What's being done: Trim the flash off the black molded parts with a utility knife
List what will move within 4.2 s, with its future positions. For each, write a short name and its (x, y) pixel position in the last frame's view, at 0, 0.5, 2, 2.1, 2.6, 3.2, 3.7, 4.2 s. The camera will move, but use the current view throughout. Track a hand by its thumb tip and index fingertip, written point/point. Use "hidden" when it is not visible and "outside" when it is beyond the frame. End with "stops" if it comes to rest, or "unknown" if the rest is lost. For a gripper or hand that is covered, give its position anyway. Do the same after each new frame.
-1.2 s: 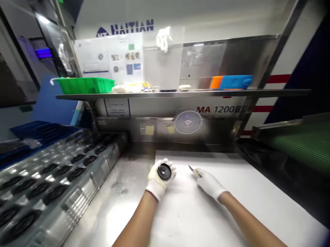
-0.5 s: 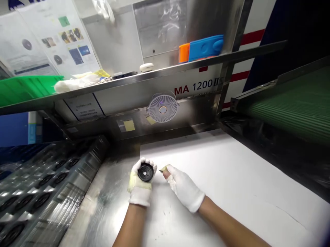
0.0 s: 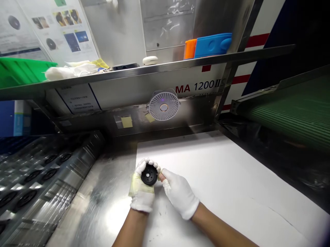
utility knife: (160, 174) (156, 180) (154, 182) (154, 182) (155, 180) (155, 181) (157, 179) (158, 177)
right hand: (162, 175)/(162, 182) (158, 180)/(157, 187) (157, 182)/(157, 188) (156, 183)/(155, 189) (158, 182)/(157, 189) (158, 183)/(157, 189) (160, 181)/(158, 186) (160, 181)/(159, 187)

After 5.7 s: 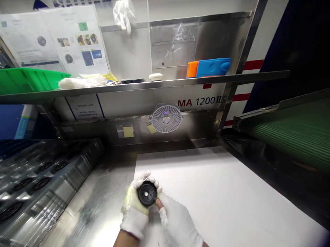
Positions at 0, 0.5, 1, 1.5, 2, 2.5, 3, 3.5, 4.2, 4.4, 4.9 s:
black round molded part: (147, 193) (148, 193) (148, 191) (142, 190) (140, 192) (144, 190) (144, 191) (146, 192) (155, 190) (152, 185) (157, 195)
utility knife: (157, 199) (158, 200) (153, 205) (175, 192) (191, 187) (169, 185) (172, 180) (177, 201) (206, 199) (197, 190) (189, 188)
left hand: (146, 179)/(147, 174) (146, 179)/(149, 173) (145, 178)/(147, 173) (141, 175)/(141, 174) (140, 178)/(138, 171) (139, 175)/(142, 172) (136, 175)/(142, 170) (138, 175)/(143, 170) (148, 182)/(150, 171) (148, 176)/(151, 173) (152, 179)/(160, 184)
right hand: (160, 201)/(158, 209) (161, 203)/(158, 208) (159, 211)/(154, 216) (176, 184)/(169, 194) (196, 178)/(179, 176) (167, 188)/(165, 195) (172, 185)/(167, 189) (172, 185)/(168, 175) (180, 178)/(175, 177) (177, 180)/(174, 177) (167, 189)/(168, 186)

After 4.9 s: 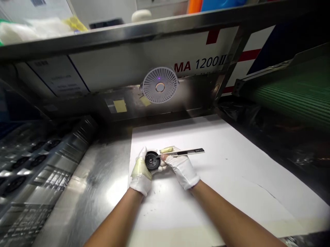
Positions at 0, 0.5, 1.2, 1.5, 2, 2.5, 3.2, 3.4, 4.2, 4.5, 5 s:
left hand: (147, 148)/(155, 152) (147, 150)/(155, 155) (147, 153)/(155, 157) (149, 152)/(155, 157) (151, 154)/(156, 159) (151, 153)/(155, 158) (154, 154)/(156, 159) (149, 152)/(157, 157) (159, 164)/(156, 158) stops
right hand: (161, 155)/(162, 153) (157, 158)/(162, 157) (158, 160)/(161, 161) (159, 161)/(161, 161) (157, 162)/(162, 162) (157, 161)/(162, 162) (157, 162)/(162, 162) (159, 161)/(163, 161) (165, 154)/(167, 154) stops

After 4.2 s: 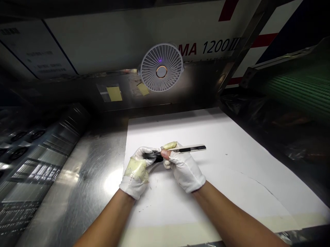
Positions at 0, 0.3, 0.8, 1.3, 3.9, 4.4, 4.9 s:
black round molded part: (153, 156) (152, 156) (153, 156) (152, 156) hidden (100, 150) (100, 150)
black round molded part: hidden hidden hidden hidden hidden (216, 193) (150, 143)
utility knife: (183, 150) (182, 151) (183, 150) (184, 150) hidden (223, 164) (180, 154)

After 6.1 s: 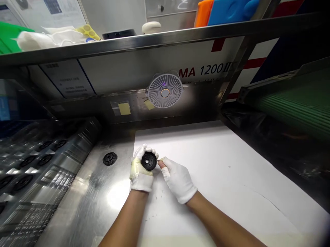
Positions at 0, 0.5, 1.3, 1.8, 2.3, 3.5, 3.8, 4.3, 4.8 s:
utility knife: (159, 161) (159, 161) (156, 165) (157, 163) (156, 167) (157, 165) (155, 169) (155, 167) (153, 171)
right hand: (162, 163)/(162, 168) (161, 164)/(161, 169) (158, 168)/(158, 171) (159, 167)/(159, 169) (157, 169)/(158, 172) (160, 168)/(160, 171) (157, 170)/(158, 173) (157, 170)/(157, 173) (155, 171)/(155, 175)

